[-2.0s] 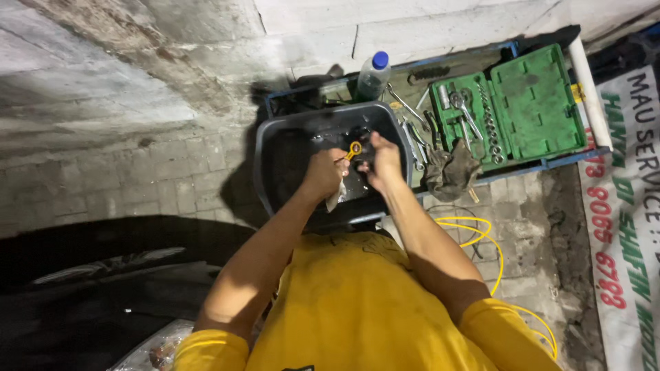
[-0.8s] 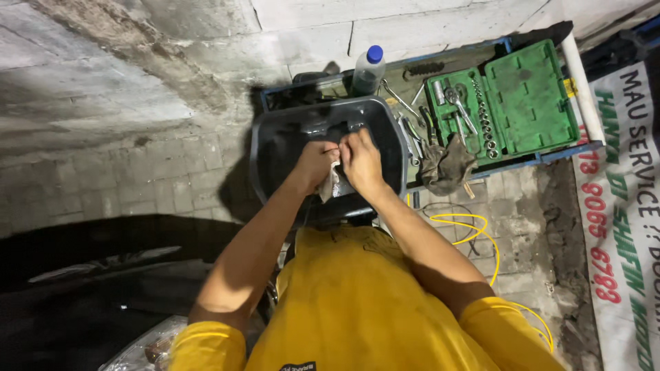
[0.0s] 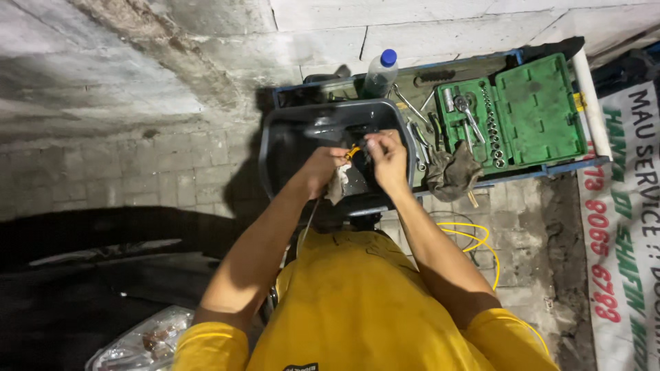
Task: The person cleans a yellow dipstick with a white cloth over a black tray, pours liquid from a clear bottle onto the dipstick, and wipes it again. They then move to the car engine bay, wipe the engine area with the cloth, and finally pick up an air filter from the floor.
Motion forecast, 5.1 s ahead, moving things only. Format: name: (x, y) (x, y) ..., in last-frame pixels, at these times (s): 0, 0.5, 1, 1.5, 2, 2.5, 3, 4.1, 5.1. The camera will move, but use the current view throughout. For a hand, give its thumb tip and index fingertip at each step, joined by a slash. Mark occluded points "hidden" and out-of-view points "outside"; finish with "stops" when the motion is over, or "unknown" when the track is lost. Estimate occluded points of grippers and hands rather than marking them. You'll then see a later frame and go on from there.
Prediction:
yellow-handled dipstick: (349, 155) (344, 151) (340, 151) (348, 147) (348, 146) (345, 140) (349, 141) stops
small dark scrubbing rag: (365, 153) (359, 165) (366, 159) (359, 147) (357, 145) (364, 159) (372, 155) (360, 147) (358, 152)
left hand: (352, 161)/(355, 153) (347, 160)/(350, 151) (345, 163)/(342, 150) (354, 157)/(350, 148) (356, 155)/(355, 147) (351, 152)/(345, 140) (350, 153)/(349, 141) (348, 157)/(350, 151) (349, 154)/(351, 151)
right hand: (370, 141)/(367, 141) (359, 165)/(362, 162) (363, 153)/(360, 152) (348, 152)/(355, 150) (354, 148)/(351, 148) (360, 150)/(360, 153) (370, 170)/(369, 165) (355, 150)/(358, 149) (356, 150)/(356, 151)

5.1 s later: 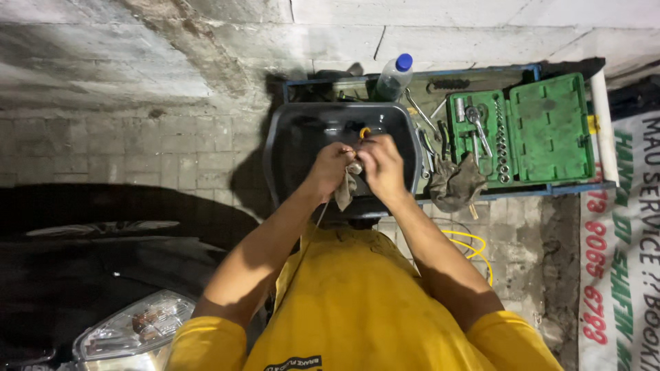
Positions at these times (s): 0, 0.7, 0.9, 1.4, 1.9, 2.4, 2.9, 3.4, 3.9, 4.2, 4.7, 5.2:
small dark scrubbing rag: (363, 155) (366, 158) (376, 151) (373, 159) (378, 150) (374, 152) (376, 151) (371, 148) (373, 160) (371, 163) (373, 145) (384, 140)
right hand: (361, 152)/(360, 153) (369, 171)/(364, 156) (369, 147)/(366, 141) (366, 155)/(370, 153) (375, 149)/(376, 149) (373, 181)/(376, 153) (369, 148)/(369, 142) (358, 146)/(364, 141) (370, 161)/(372, 155) (374, 168)/(366, 159) (359, 143)/(364, 138) (375, 132)/(378, 123)

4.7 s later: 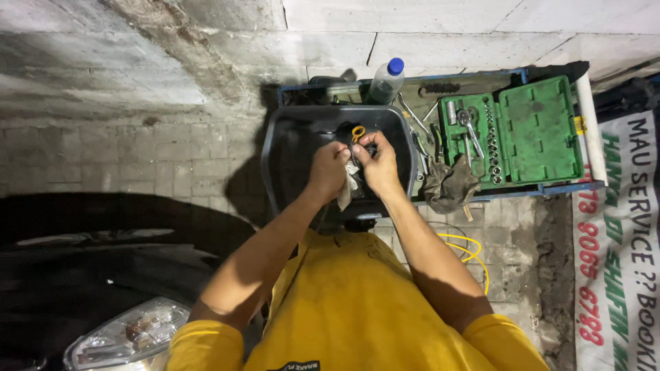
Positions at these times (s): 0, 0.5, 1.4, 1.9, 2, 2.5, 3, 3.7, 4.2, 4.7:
yellow-handled dipstick: (354, 140) (364, 151) (359, 152) (360, 153) (363, 150) (348, 149) (353, 155) stops
white cloth: (348, 185) (352, 190) (344, 198) (348, 196) (351, 195) (336, 186) (346, 191) (345, 197) (347, 201) (350, 199)
small dark scrubbing rag: (368, 149) (379, 144) (374, 141) (374, 142) (374, 148) (360, 165) (361, 146) (375, 139) (374, 153) (369, 150)
left hand: (348, 152)/(350, 153) (358, 157)/(361, 156) (362, 155)/(362, 150) (362, 154)/(363, 153) (363, 152)/(366, 151) (346, 153)/(347, 154) (357, 158)/(361, 164) (358, 162)/(362, 168) (361, 164)/(359, 165) (359, 161)/(357, 162)
right hand: (355, 147)/(360, 142) (370, 137)/(373, 128) (361, 141)/(365, 128) (371, 129)/(370, 130) (378, 125)/(373, 130) (368, 184)/(366, 177) (362, 142)/(367, 137) (374, 133)/(373, 133) (376, 139)/(372, 134) (362, 153)/(362, 139)

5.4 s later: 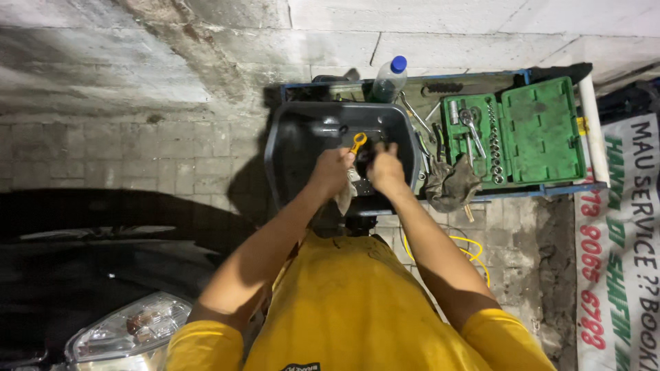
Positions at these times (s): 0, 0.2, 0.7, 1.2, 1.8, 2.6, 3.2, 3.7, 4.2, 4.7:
yellow-handled dipstick: (354, 150) (349, 149) (350, 144) (350, 147) (353, 140) (352, 135) (353, 136) (353, 129) stops
white cloth: (346, 191) (339, 187) (340, 182) (340, 183) (346, 180) (351, 174) stops
small dark scrubbing rag: (369, 158) (366, 161) (360, 152) (365, 151) (364, 154) (366, 151) (368, 150) (366, 154) (372, 146) (372, 143)
left hand: (352, 155)/(355, 160) (348, 155)/(352, 154) (346, 151)/(354, 140) (346, 155)/(354, 145) (348, 150)/(354, 141) (350, 141)/(355, 130) (351, 143)/(354, 133) (348, 137)/(354, 126) (359, 138)/(358, 125) (352, 137)/(354, 125)
right hand: (370, 170)/(376, 149) (366, 170)/(362, 162) (358, 152)/(359, 148) (363, 155)/(368, 150) (360, 150)/(355, 146) (373, 136)/(367, 139) (359, 138)/(365, 137) (359, 139)/(363, 138) (358, 139)/(362, 136) (360, 133)/(364, 131)

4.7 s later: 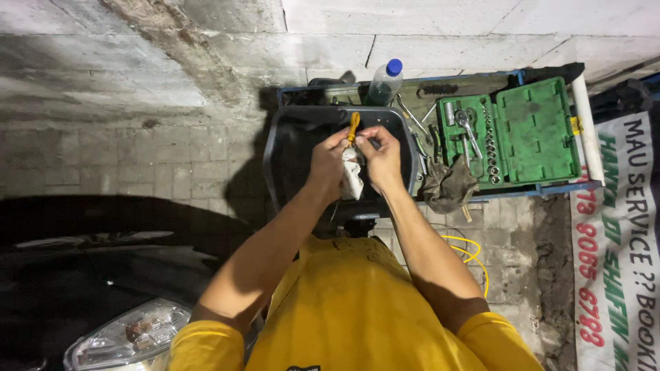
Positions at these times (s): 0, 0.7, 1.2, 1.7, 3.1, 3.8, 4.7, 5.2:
yellow-handled dipstick: (352, 134) (347, 134) (349, 127) (366, 129) (347, 149) (372, 146) (374, 153) (378, 152)
white cloth: (352, 173) (342, 176) (341, 168) (349, 170) (334, 190) (358, 180) (365, 178) (365, 176)
small dark scrubbing rag: (369, 146) (371, 159) (365, 143) (377, 141) hidden hidden hidden hidden
clear bottle with blue cap: (385, 83) (385, 83) (385, 83) (385, 83) (385, 83) (438, 85) (456, 98) (463, 105)
left hand: (349, 140)/(351, 129) (347, 141)/(347, 132) (348, 134)/(355, 124) (362, 135)/(370, 131) (340, 163)/(348, 137) (377, 157)/(377, 146) stops
right hand: (357, 137)/(361, 135) (364, 185)/(368, 160) (363, 132)/(365, 126) (365, 136)/(373, 132) (400, 47)/(403, 77) (447, 94)/(443, 87) (413, 122)/(462, 94) (418, 130)/(468, 103)

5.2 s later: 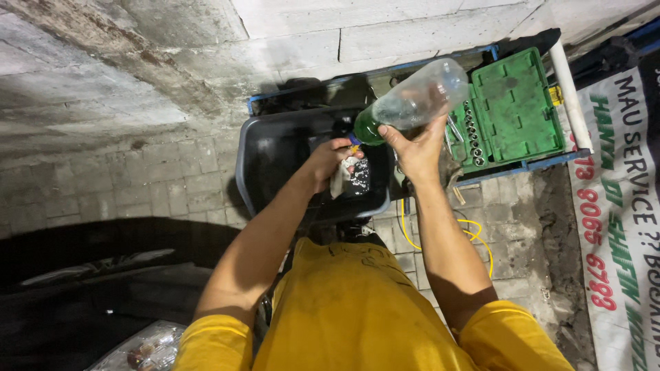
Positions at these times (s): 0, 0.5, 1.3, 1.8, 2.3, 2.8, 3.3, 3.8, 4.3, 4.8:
clear bottle with blue cap: (410, 101) (424, 100) (427, 97) (426, 95) (426, 98) (425, 99) (429, 98) (425, 104) (420, 106) (412, 108)
right hand: (379, 128)/(424, 94) (387, 122)/(442, 88) (391, 118)/(450, 84) (390, 116)/(450, 85) (390, 119)/(454, 91) (385, 118)/(448, 91) (393, 116)/(458, 89) (386, 118)/(451, 93) (385, 120)/(447, 94) (377, 123)/(426, 102)

